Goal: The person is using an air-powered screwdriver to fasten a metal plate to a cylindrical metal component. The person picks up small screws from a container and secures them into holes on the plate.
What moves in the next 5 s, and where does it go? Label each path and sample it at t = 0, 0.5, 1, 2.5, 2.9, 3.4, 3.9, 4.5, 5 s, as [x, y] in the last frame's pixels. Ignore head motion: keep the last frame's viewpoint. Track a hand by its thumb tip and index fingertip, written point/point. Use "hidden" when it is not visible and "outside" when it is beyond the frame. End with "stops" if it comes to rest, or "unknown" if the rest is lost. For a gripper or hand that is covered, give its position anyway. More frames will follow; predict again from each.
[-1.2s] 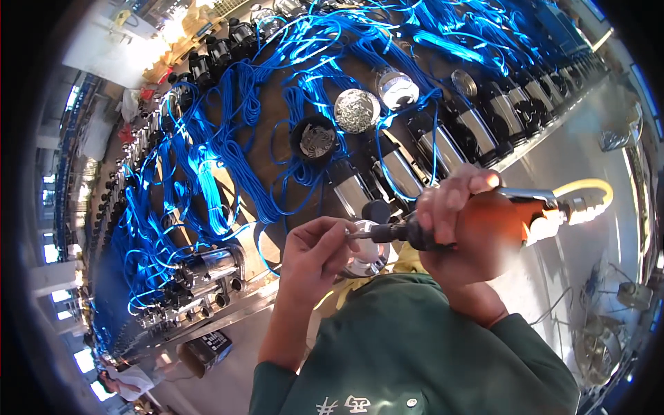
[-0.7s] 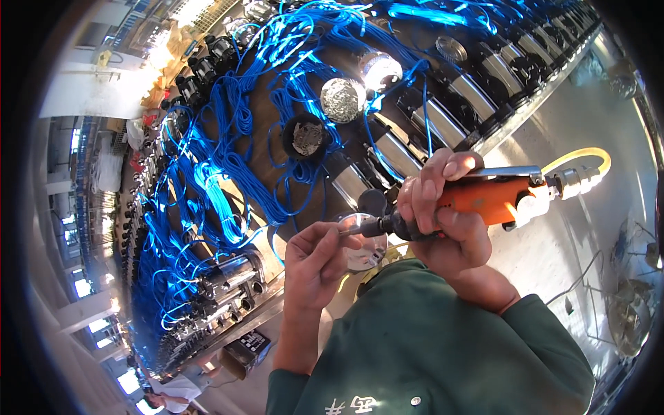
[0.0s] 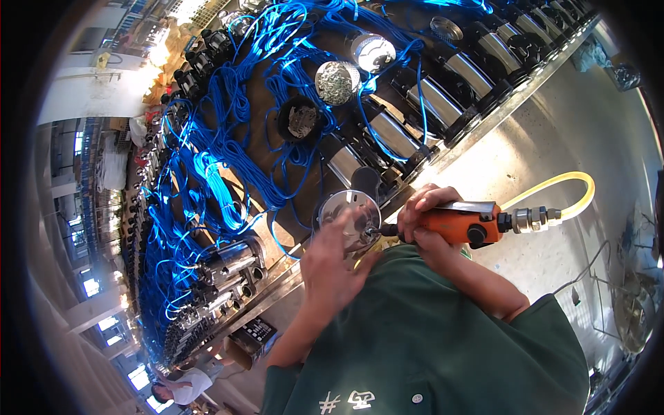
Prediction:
orange pneumatic screwdriver: [454, 225] [429, 249] [430, 245] [439, 204] [444, 205] [442, 206] [447, 207] [414, 176] [396, 180]
left hand: [377, 260]/[350, 215] [372, 240]/[316, 202] [370, 239]/[312, 208] [312, 239]/[310, 212] [317, 233]/[312, 207] [316, 224]/[321, 200] [324, 221]/[333, 204] [307, 159]/[314, 151] [311, 114]/[309, 111]
right hand: [413, 231]/[424, 206] [388, 244]/[389, 231] [387, 243]/[388, 230] [383, 222]/[393, 181] [398, 220]/[410, 181] [399, 224]/[405, 188] [399, 230]/[410, 196] [364, 185]/[370, 164] [354, 193]/[350, 175]

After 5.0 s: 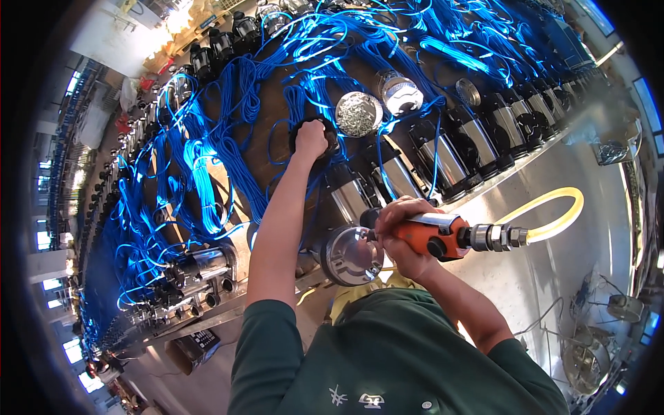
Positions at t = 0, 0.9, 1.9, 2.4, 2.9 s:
orange pneumatic screwdriver: [428, 233] [459, 259] [412, 271] [472, 190] [421, 171]
metal cylinder with round plate on top: [353, 255] [353, 255] [353, 254] [357, 251] [332, 252]
small silver screw: hidden [323, 239] [333, 268] hidden hidden
left hand: [320, 136]/[319, 132] [309, 242]/[320, 235] [345, 277]/[335, 242] [378, 272]/[362, 233] [351, 276]/[337, 232]
right hand: [383, 236]/[391, 220] [411, 262]/[433, 225] [364, 272]/[372, 263] [441, 187]/[439, 167] [415, 201]/[405, 197]

